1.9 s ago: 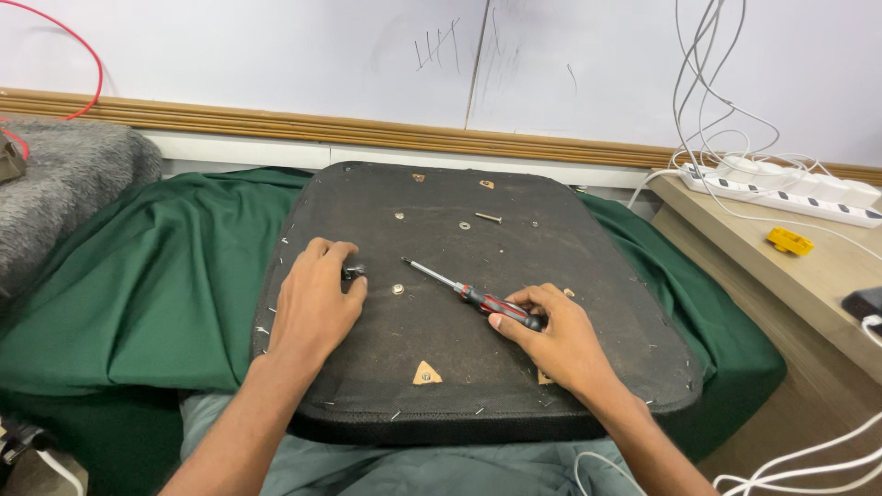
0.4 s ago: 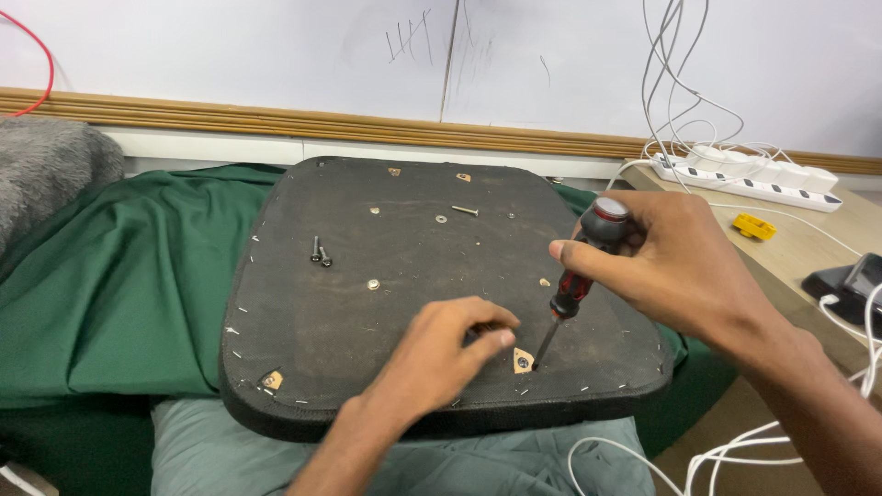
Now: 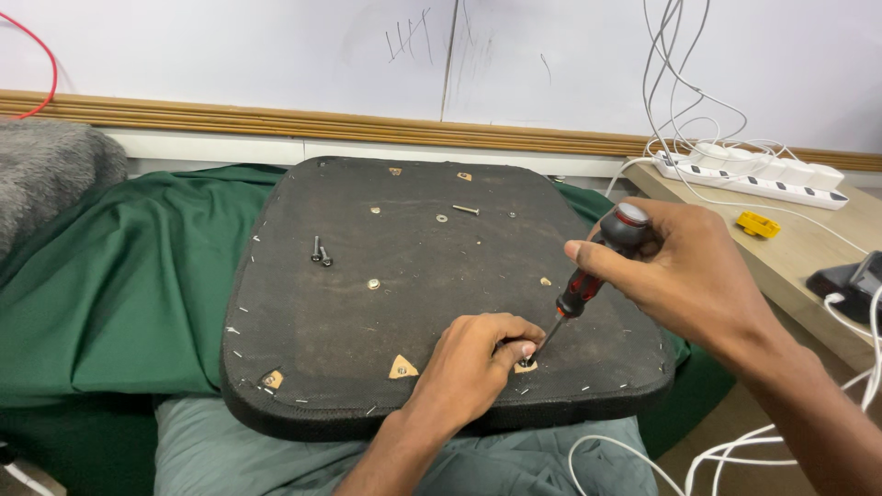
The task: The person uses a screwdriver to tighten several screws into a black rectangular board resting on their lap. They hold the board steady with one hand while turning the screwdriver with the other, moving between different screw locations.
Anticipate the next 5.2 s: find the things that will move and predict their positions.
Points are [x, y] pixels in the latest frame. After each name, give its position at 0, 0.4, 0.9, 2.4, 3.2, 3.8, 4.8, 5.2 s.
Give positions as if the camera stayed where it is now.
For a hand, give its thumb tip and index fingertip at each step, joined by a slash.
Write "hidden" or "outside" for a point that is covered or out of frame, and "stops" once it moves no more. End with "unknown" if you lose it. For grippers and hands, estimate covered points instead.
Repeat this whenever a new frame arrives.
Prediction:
left hand: [535, 346]/[540, 338] [538, 346]/[539, 334] [537, 343]/[547, 335] [531, 347]/[543, 344] [541, 354]/[545, 342] [533, 347]/[545, 348] [542, 342]/[552, 338] [552, 355]/[534, 348]
right hand: [575, 252]/[605, 272] [568, 261]/[607, 275] [560, 271]/[573, 271] [589, 289]/[598, 249] [569, 290]/[603, 268] [567, 276]/[581, 256] [576, 268]/[598, 268] [575, 275]/[597, 254]

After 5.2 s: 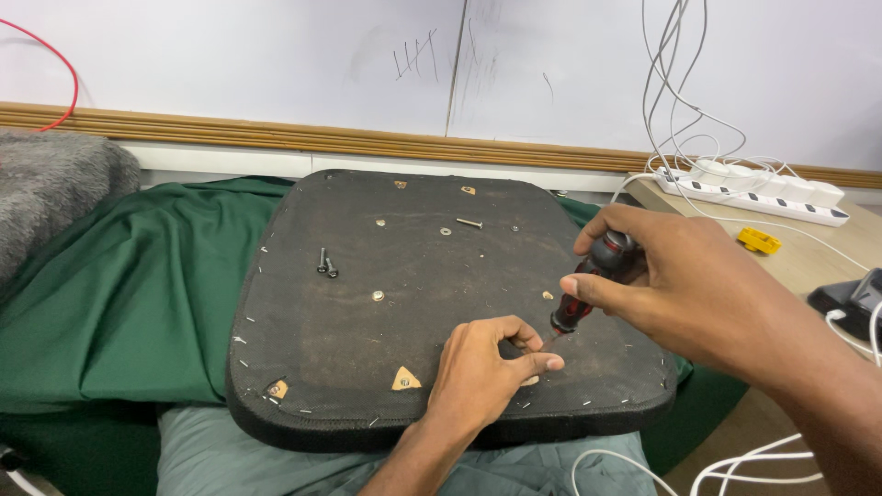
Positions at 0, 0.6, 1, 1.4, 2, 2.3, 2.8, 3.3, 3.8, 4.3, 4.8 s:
left hand: [553, 367]/[536, 359] [557, 366]/[538, 355] [546, 354]/[555, 355] [554, 356]/[551, 346] [551, 360]/[538, 349] [549, 357]/[560, 358] [554, 363]/[540, 346] [547, 356]/[552, 350] [556, 364]/[546, 358] [546, 357]/[553, 364] [551, 352]/[564, 351]
right hand: [576, 287]/[597, 267] [556, 289]/[570, 268] [546, 289]/[566, 262] [560, 285]/[576, 265] [558, 278]/[582, 266] [547, 279]/[573, 263] [557, 283]/[583, 267] [560, 288]/[590, 281] [564, 285]/[598, 285] [545, 278]/[583, 272] [577, 286]/[606, 279]

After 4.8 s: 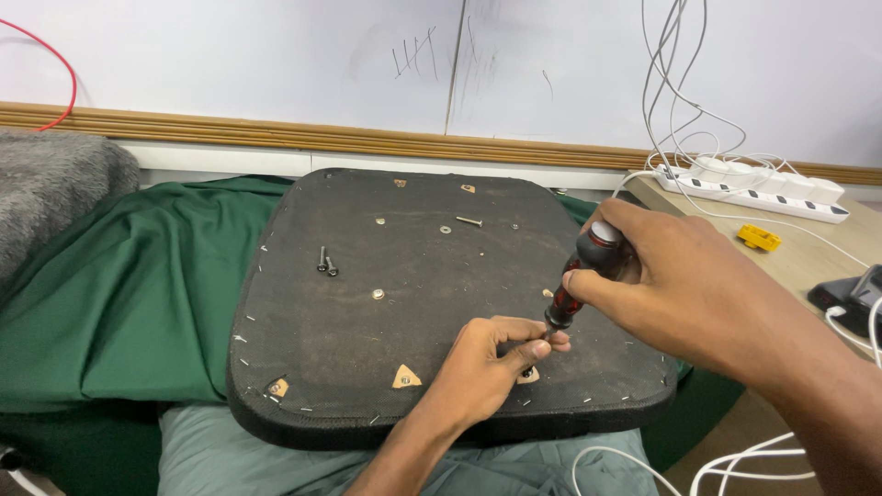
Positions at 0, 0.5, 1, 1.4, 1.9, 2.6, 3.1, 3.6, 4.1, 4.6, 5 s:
left hand: [552, 347]/[564, 346] [558, 356]/[551, 346] [548, 345]/[556, 340] [560, 357]/[544, 349] [549, 346]/[553, 339] [552, 349]/[562, 348] [556, 360]/[541, 350] [553, 355]/[545, 341] [551, 349]/[568, 356] [548, 345]/[555, 342] [559, 355]/[549, 350]
right hand: [578, 281]/[607, 274] [567, 284]/[599, 280] [564, 277]/[594, 255] [560, 282]/[593, 268] [568, 281]/[600, 269] [569, 273]/[586, 247] [564, 278]/[593, 259] [567, 276]/[593, 262] [577, 277]/[587, 259] [561, 281]/[562, 242] [572, 276]/[576, 254]

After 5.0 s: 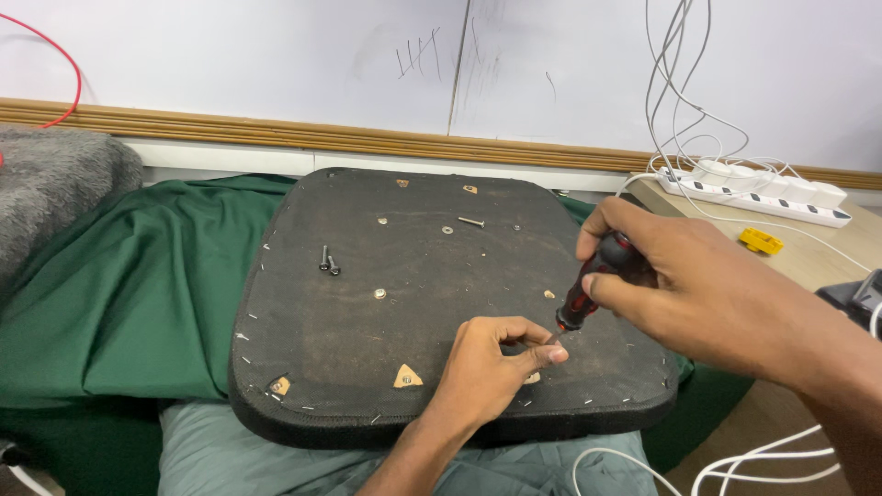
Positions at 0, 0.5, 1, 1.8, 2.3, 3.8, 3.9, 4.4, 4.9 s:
left hand: [562, 356]/[551, 350] [554, 351]/[547, 338] [550, 343]/[557, 341] [548, 349]/[556, 347] stops
right hand: [576, 276]/[579, 255] [587, 267]/[613, 264] [557, 263]/[582, 261] [603, 273]/[632, 270] [597, 277]/[622, 272] [594, 282]/[601, 258] [590, 289]/[583, 247] [570, 260]/[568, 233] [574, 279]/[565, 253]

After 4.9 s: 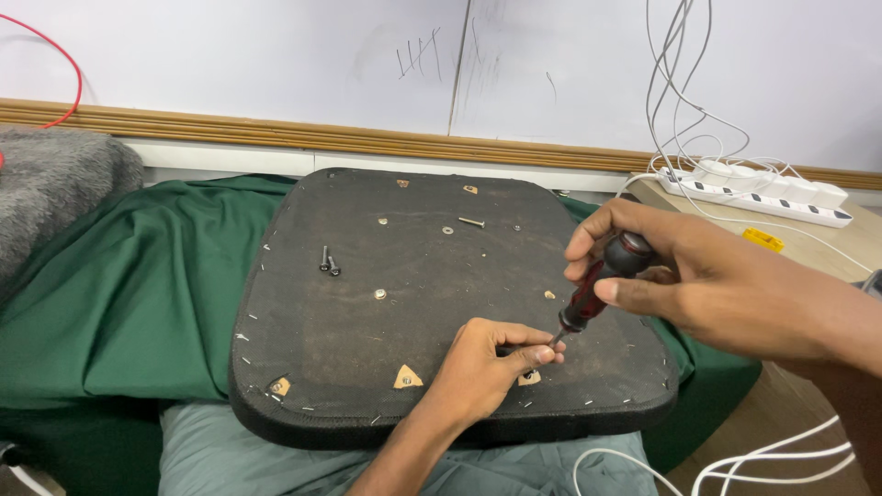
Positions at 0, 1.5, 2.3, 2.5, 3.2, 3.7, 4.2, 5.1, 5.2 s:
right hand: [575, 279]/[566, 253] [571, 277]/[575, 248] [588, 276]/[613, 261] [575, 262]/[590, 249] [574, 274]/[602, 253] [560, 273]/[581, 256] [566, 298]/[575, 285] [570, 263]/[608, 254] [576, 264]/[617, 254]

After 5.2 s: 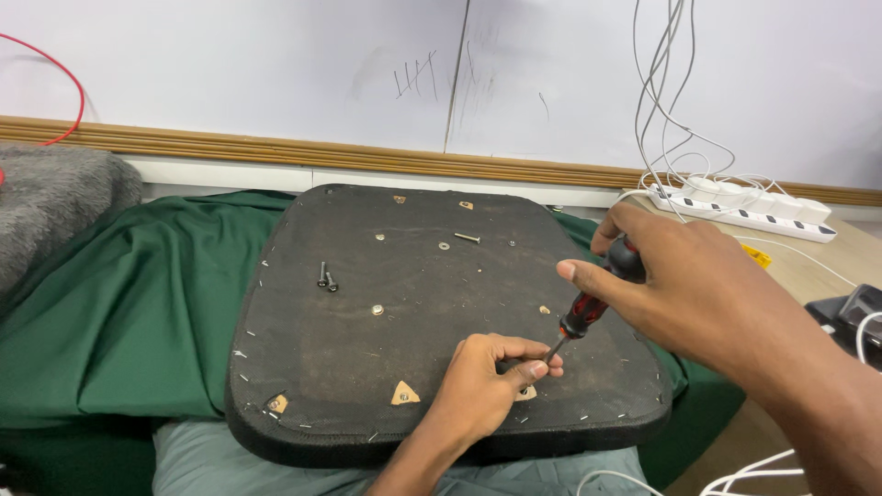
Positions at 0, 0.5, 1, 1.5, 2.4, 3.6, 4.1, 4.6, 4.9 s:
left hand: [544, 368]/[554, 363] [546, 366]/[544, 358] [555, 367]/[543, 356] [548, 361]/[559, 357] [557, 373]/[551, 363] [552, 367]/[549, 354] [557, 374]/[538, 358] [566, 369]/[553, 357] [559, 361]/[551, 355]
right hand: [572, 277]/[612, 266] [563, 271]/[590, 266] [568, 275]/[591, 252] [562, 278]/[566, 255] [582, 293]/[591, 262] [581, 276]/[619, 263] [587, 272]/[618, 263] [579, 270]/[605, 262] [587, 273]/[599, 253]

